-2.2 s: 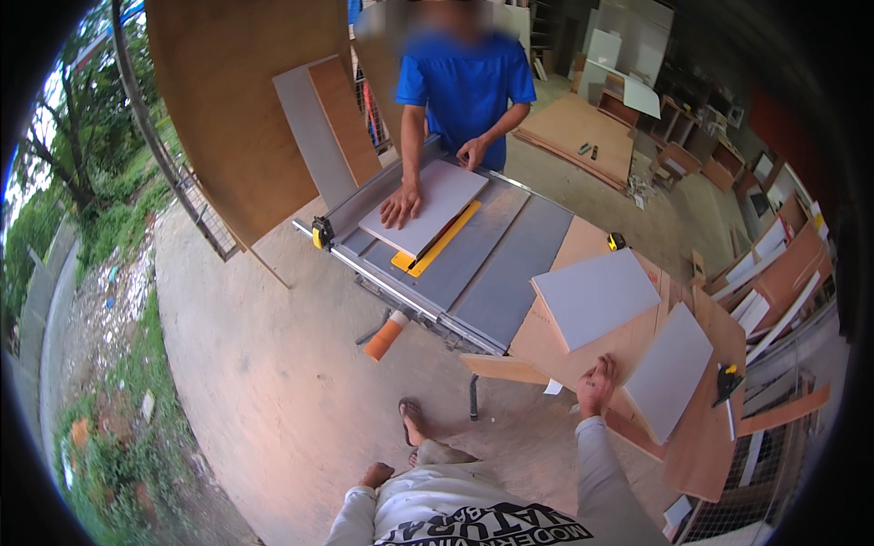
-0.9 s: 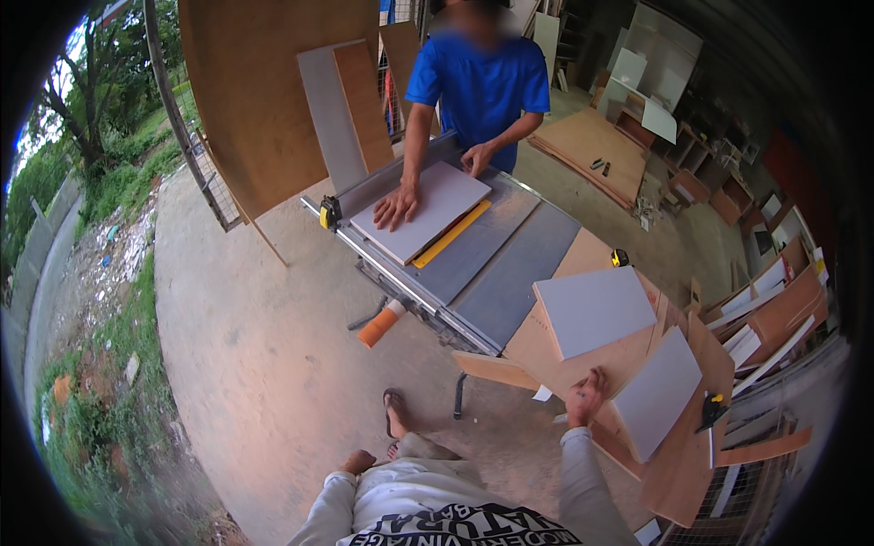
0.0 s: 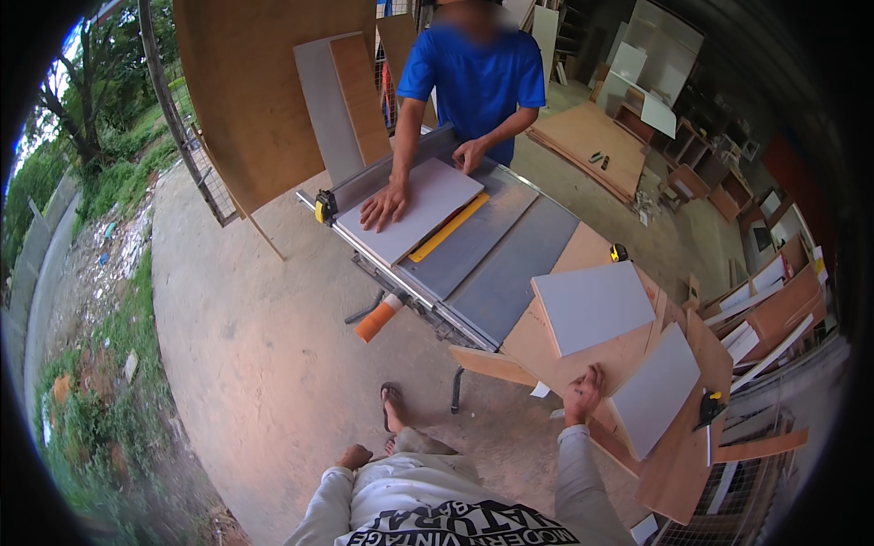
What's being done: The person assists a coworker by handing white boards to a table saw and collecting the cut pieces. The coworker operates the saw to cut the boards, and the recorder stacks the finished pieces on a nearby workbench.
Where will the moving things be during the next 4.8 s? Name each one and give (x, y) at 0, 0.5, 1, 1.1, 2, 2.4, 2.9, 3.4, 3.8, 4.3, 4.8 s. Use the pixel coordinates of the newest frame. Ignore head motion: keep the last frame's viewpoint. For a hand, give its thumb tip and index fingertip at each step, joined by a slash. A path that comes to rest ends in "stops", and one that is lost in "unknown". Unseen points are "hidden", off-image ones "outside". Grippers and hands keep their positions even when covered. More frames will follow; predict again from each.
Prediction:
white rectangular board: (411, 210) (411, 210) (411, 210) (411, 210) (411, 210) (411, 210) (411, 210) (411, 210) (411, 210) (371, 295) (469, 213)
left hand: (370, 454)/(368, 458) (370, 455)/(368, 458) (362, 421)/(360, 420) (357, 370)/(363, 372) (346, 269)/(356, 269) (339, 275)/(346, 274) (337, 275)/(350, 274) (329, 285)/(334, 280) (295, 317)/(300, 309) (277, 373)/(282, 358) (404, 190)/(409, 186)

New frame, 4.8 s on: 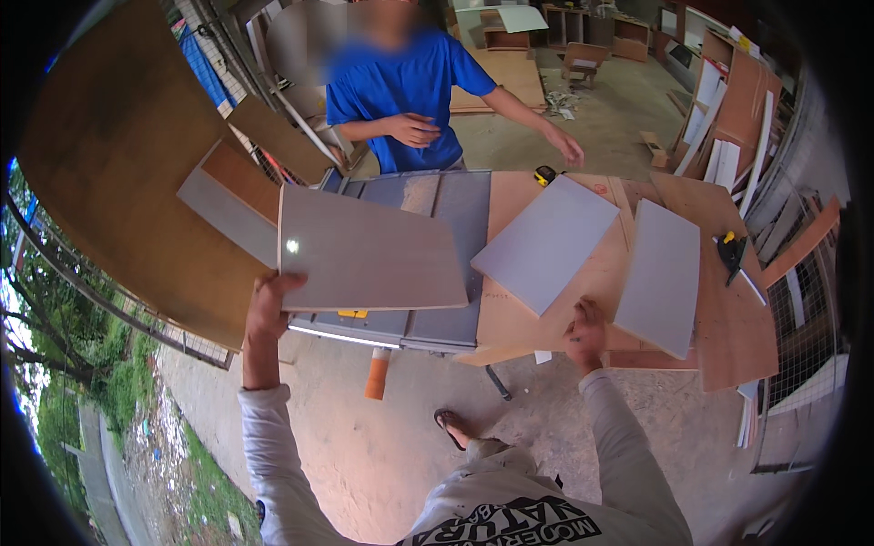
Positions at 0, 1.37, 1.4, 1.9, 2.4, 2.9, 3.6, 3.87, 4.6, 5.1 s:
white rectangular board: (369, 254) (432, 405) (430, 401) (447, 402) (601, 339) (680, 288) (678, 278) (672, 274) (643, 285) (643, 285)
left hand: (294, 285)/(301, 274) (423, 493)/(414, 473) (425, 492)/(416, 474) (467, 487)/(455, 478) (519, 415)/(522, 400) (641, 372)/(640, 373) (625, 353)/(611, 325) (626, 334)/(617, 307) (414, 510)/(412, 513) (442, 503)/(442, 503)
right hand: (575, 323)/(577, 305) (466, 396)/(447, 364) (469, 376)/(451, 349) (486, 297)/(479, 291) (636, 268)/(637, 270) (698, 280)/(697, 273) (680, 341)/(696, 325) (685, 326)/(696, 311) (573, 294)/(581, 278) (573, 290)/(583, 278)

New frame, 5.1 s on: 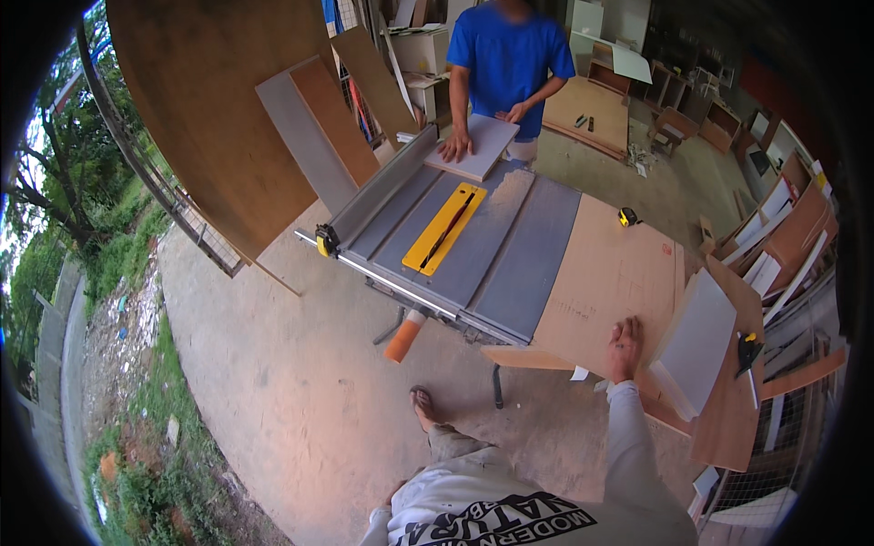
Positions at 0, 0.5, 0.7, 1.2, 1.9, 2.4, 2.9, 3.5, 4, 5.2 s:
left hand: (404, 484)/(403, 484) (408, 487)/(407, 488) (410, 486)/(408, 485) (412, 485)/(411, 485) (414, 484)/(410, 485) (413, 482)/(411, 483) (411, 482)/(405, 484) (546, 486)/(435, 428) outside/(360, 468) (396, 449)/(396, 456)
right hand: (616, 327)/(627, 320) (624, 331)/(636, 326) (624, 331)/(636, 324) (623, 332)/(637, 326) (621, 330)/(633, 325) (624, 329)/(635, 324) (625, 331)/(636, 324) (633, 330)/(642, 327) (629, 324)/(636, 321) (625, 329)/(634, 324)

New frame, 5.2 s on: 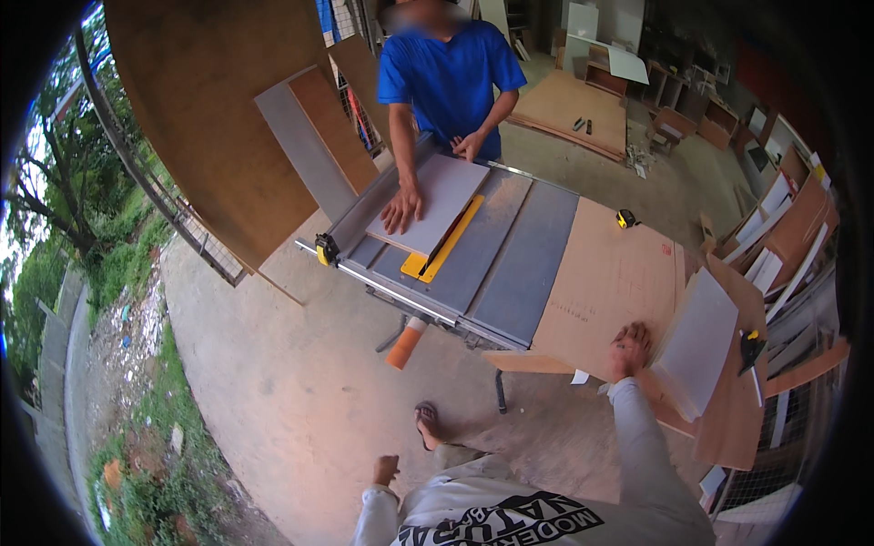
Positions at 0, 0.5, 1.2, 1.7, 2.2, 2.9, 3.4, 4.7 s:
left hand: (400, 456)/(400, 463) (417, 460)/(414, 465) (419, 454)/(417, 460) (418, 455)/(415, 459) (421, 455)/(418, 459) (415, 434)/(415, 440) (365, 306)/(378, 306) (362, 309)/(366, 305)

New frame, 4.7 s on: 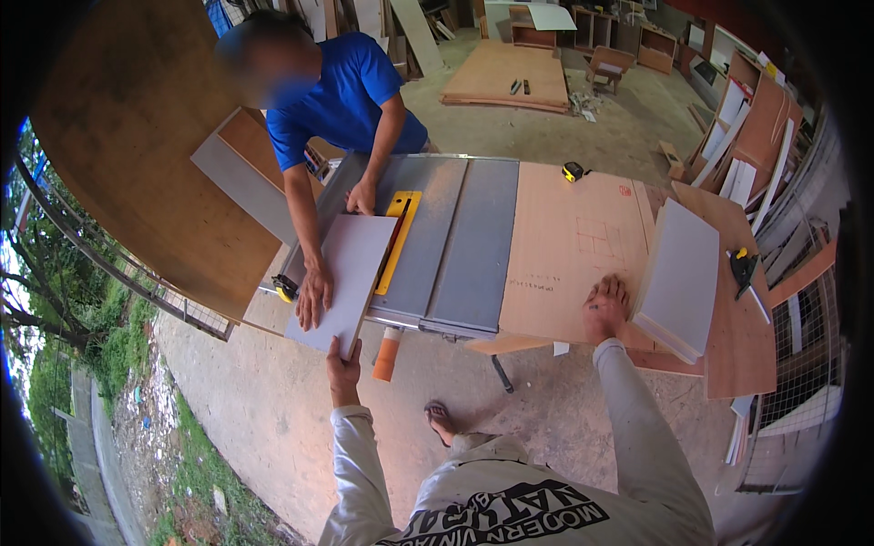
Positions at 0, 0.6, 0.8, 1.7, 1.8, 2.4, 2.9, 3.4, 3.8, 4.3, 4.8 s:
white rectangular board: (680, 278) (680, 278) (680, 278) (680, 278) (680, 278) (680, 278) (680, 278) (680, 278) (681, 285) (677, 284) (669, 334)
white rectangular board: (344, 283) (323, 322) (316, 345) (380, 537) outside (486, 416) (585, 292) (587, 264) stops
left hand: (333, 337)/(336, 331) (325, 370)/(327, 364) (318, 396)/(319, 388) outside outside (396, 524)/(380, 505) (522, 370)/(521, 360) (565, 340)/(566, 349) (640, 320)/(617, 305) (638, 313)/(625, 297) (633, 360)/(616, 364)
right hand: (598, 289)/(609, 279) (595, 289)/(608, 276) (595, 289)/(608, 276) (599, 290)/(611, 276) (597, 290)/(609, 276) (593, 383)/(590, 371) (648, 408)/(645, 403) (667, 383)/(664, 375) (704, 335)/(703, 323) (693, 324)/(700, 314) (686, 378)/(676, 380)

